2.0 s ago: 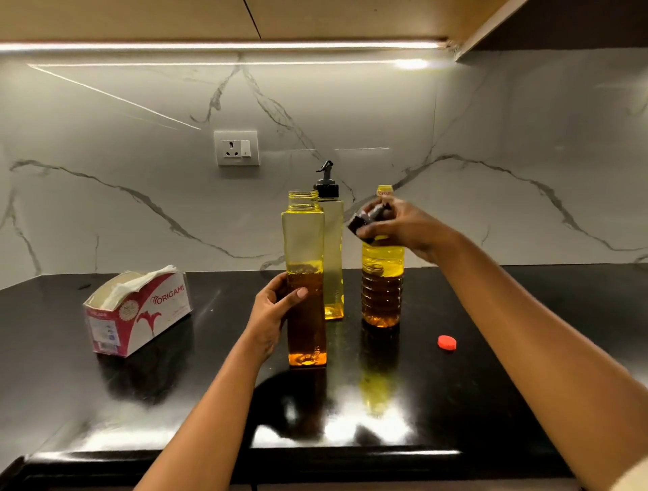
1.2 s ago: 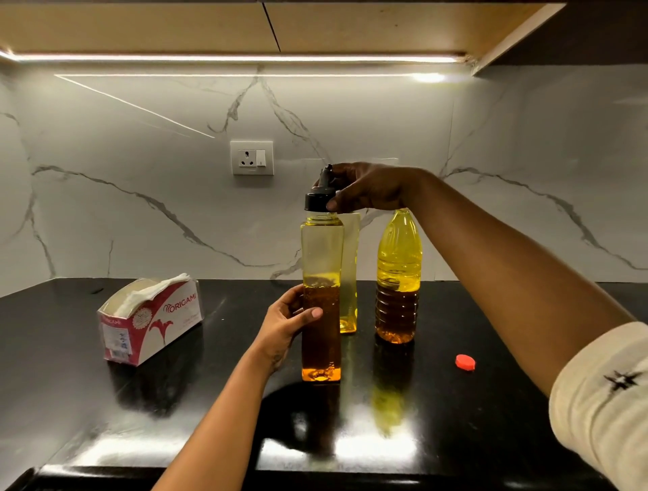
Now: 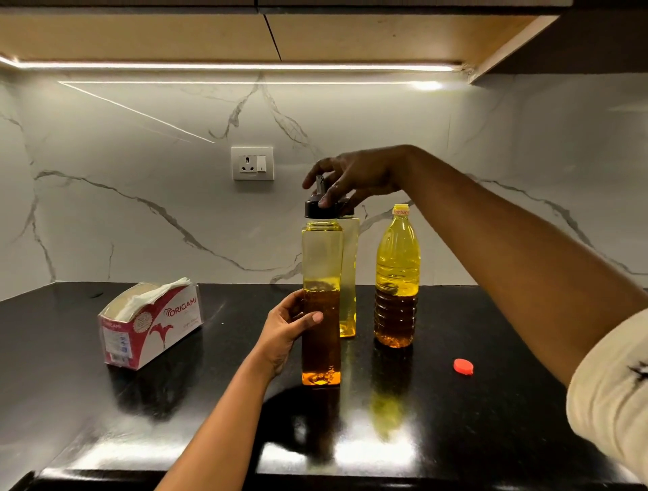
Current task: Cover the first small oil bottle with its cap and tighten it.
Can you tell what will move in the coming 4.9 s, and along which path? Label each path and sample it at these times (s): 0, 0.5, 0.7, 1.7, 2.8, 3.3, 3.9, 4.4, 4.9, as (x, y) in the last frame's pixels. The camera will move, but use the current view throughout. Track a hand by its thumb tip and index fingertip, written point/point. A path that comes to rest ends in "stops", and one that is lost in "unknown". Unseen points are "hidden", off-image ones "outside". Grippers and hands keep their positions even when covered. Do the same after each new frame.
right hand: (321, 205)/(306, 188) (321, 194)/(307, 179) (304, 198)/(318, 197) (325, 209)/(313, 198) (311, 210)/(314, 205) (322, 206)/(317, 202) (293, 205)/(319, 194) (299, 205)/(319, 203) (316, 208)/(314, 208)

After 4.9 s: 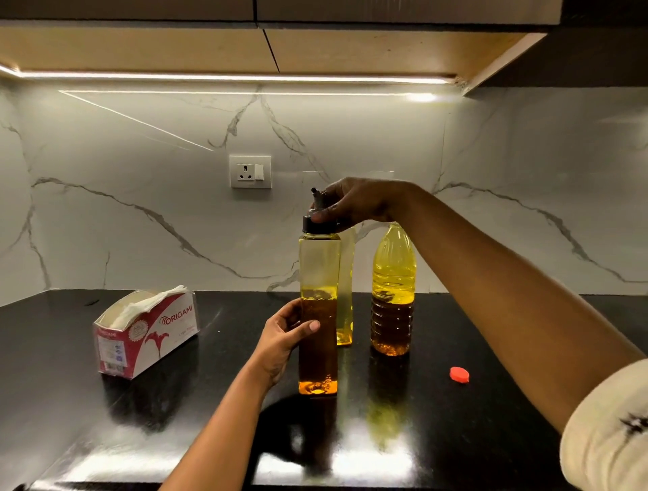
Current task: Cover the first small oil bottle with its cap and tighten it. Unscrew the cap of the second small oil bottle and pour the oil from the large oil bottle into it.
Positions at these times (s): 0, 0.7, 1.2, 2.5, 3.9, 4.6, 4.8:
square oil dispenser bottle, half full: (319, 314) (319, 313) (318, 312) (323, 313) (275, 286) stops
black pour-spout cap: (320, 218) (319, 218) (315, 214) (322, 217) (274, 212) stops
left hand: (325, 330)/(317, 304) (324, 329)/(316, 304) (325, 332)/(314, 303) (331, 334)/(317, 303) (264, 292)/(258, 271) (339, 307)/(322, 287) (335, 319)/(320, 296)
right hand: (312, 217)/(310, 217) (301, 222)/(310, 216) (297, 227)/(303, 218) (313, 236)/(326, 219) (322, 308)/(320, 298) (334, 323)/(344, 301) (330, 338)/(339, 314)

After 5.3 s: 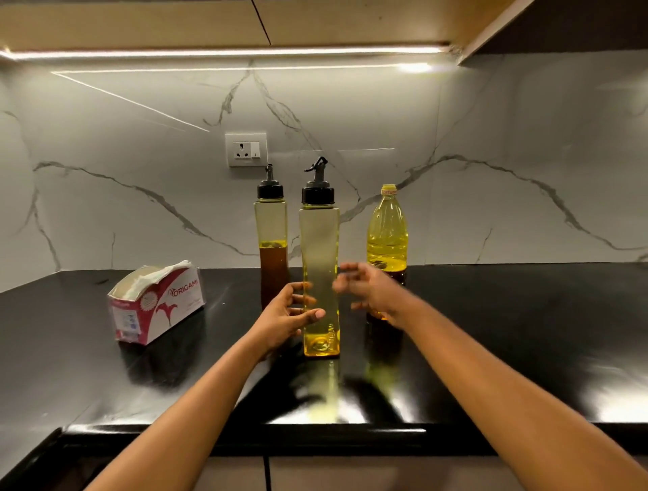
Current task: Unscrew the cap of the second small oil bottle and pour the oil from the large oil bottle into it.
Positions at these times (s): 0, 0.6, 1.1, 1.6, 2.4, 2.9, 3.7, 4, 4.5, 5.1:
left hand: (326, 311)/(313, 287) (333, 294)/(319, 269) (331, 294)/(325, 271) (337, 292)/(319, 266) (335, 296)/(324, 272) stops
right hand: (329, 288)/(335, 267) (297, 202)/(306, 192) (308, 209)/(303, 197) (299, 198)/(310, 186) (307, 165)/(330, 186) (303, 177)/(325, 162) (318, 199)/(324, 189) (290, 179)/(327, 187) (293, 180)/(330, 187) (297, 165)/(329, 177)

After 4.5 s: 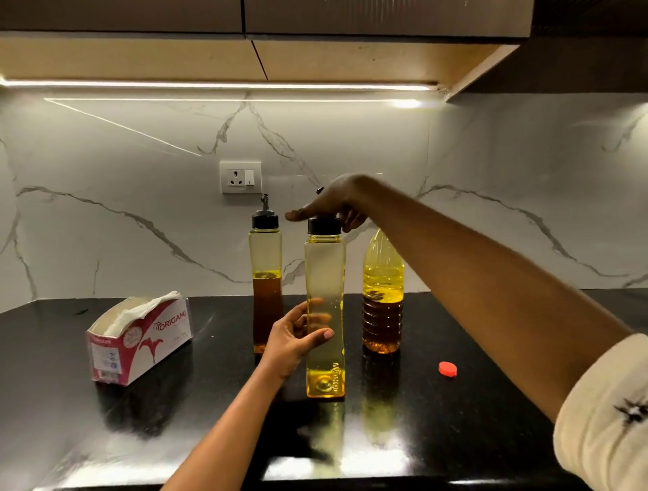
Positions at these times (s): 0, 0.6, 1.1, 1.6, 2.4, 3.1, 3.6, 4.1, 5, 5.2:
square oil dispenser bottle, nearly empty: (325, 317) (325, 316) (325, 316) (325, 316) (325, 316) (327, 315) (326, 316) (327, 312) (337, 304) (333, 304)
black pour-spout cap: (324, 222) (325, 220) (324, 220) (324, 218) (326, 217) (325, 218) (327, 217) (361, 205) (412, 356) (411, 366)
left hand: (334, 334)/(321, 304) (330, 336)/(323, 306) (330, 336)/(322, 307) (331, 335)/(323, 306) (332, 336)/(322, 306) (332, 335)/(324, 306) (330, 337)/(324, 306) (333, 336)/(324, 307) (347, 328)/(332, 304) (343, 327)/(328, 304)
right hand: (291, 214)/(327, 219) (296, 199)/(327, 209) (296, 207)/(333, 197) (295, 201)/(331, 206) (311, 225)/(322, 218) (307, 221)/(320, 211) (305, 224)/(325, 221) (352, 214)/(351, 209) (404, 376)/(400, 341) (398, 324)/(410, 313)

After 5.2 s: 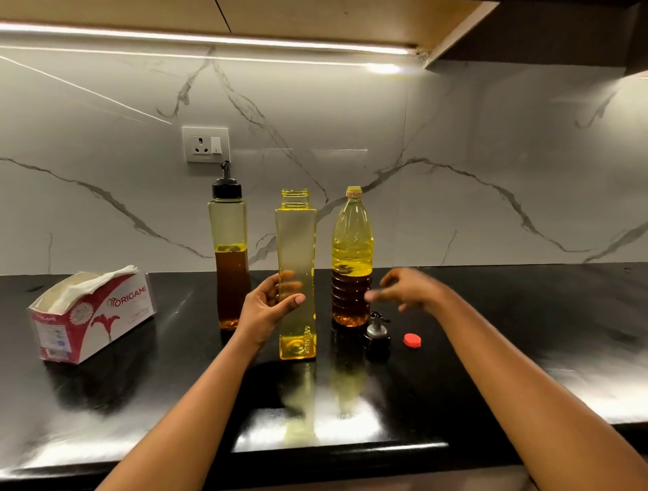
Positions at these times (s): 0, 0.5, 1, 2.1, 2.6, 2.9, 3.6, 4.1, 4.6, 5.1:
square oil dispenser bottle, nearly empty: (297, 277) (291, 275) (289, 277) (283, 284) stops
large ribbed plastic oil bottle: (351, 261) (352, 261) (345, 266) (368, 192) (368, 181) (367, 175) (368, 165) (368, 163) (369, 158) (369, 157)
left hand: (305, 300)/(293, 278) (300, 298)/(289, 276) (297, 299)/(288, 276) (290, 306)/(281, 282) stops
right hand: (364, 297)/(378, 287) (333, 206)/(344, 208) (324, 197)/(329, 208) (297, 184)/(307, 185) (295, 182)/(308, 181) (297, 181)/(307, 180) (296, 182)/(305, 178) (300, 186)/(306, 181) (298, 182)/(305, 179) (298, 180)/(305, 178)

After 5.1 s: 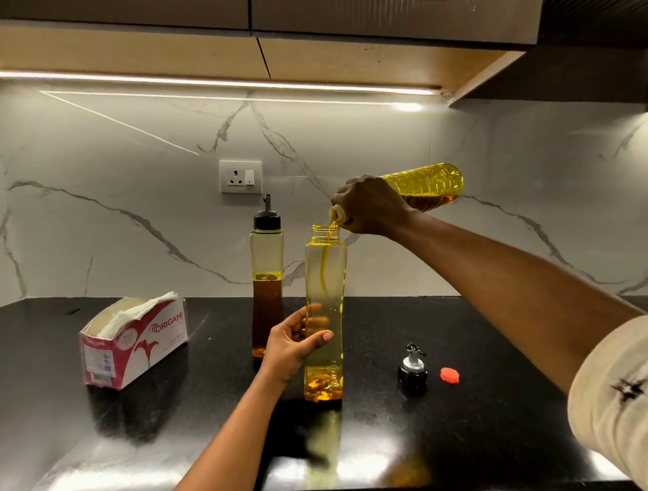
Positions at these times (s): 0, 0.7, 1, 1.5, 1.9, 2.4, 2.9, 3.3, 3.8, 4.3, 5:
large ribbed plastic oil bottle: (407, 192) (406, 187) (406, 187) (406, 186) (406, 183) (405, 181) (406, 178) (405, 177) (405, 175) stops

